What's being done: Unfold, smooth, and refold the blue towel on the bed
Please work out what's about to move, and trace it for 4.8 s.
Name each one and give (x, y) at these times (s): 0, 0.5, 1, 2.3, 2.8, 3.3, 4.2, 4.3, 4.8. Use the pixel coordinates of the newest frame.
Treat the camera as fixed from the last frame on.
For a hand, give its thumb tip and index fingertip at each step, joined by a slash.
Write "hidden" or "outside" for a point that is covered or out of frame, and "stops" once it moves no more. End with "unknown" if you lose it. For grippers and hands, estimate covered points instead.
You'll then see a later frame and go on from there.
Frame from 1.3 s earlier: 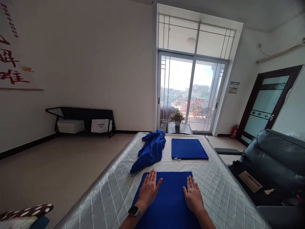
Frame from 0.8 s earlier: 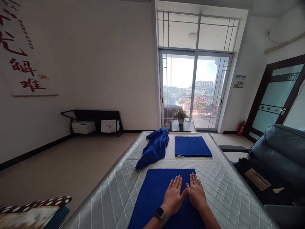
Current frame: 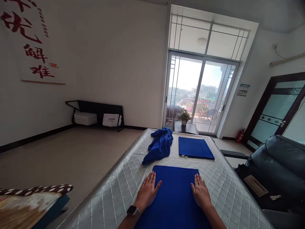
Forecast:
left hand: (161, 183)/(155, 173) (174, 189)/(171, 176) (187, 202)/(186, 186) (193, 223)/(194, 203) unknown
right hand: (192, 185)/(196, 176) (194, 196)/(197, 185) (194, 196)/(196, 186) (195, 214)/(196, 203) (195, 214)/(196, 202) (197, 213)/(199, 200) (195, 203)/(197, 192) stops

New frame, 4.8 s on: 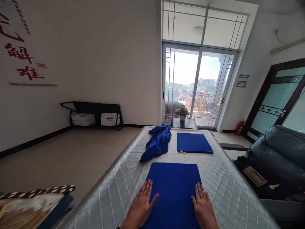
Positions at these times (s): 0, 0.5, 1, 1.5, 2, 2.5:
left hand: (156, 198)/(153, 181) (156, 197)/(151, 182) (195, 181)/(192, 171) (164, 177)/(159, 167) unknown
right hand: (194, 198)/(196, 186) (191, 178)/(194, 170) (192, 181)/(191, 172) (191, 179)/(193, 170) (190, 171)/(192, 164) (190, 171)/(192, 164)

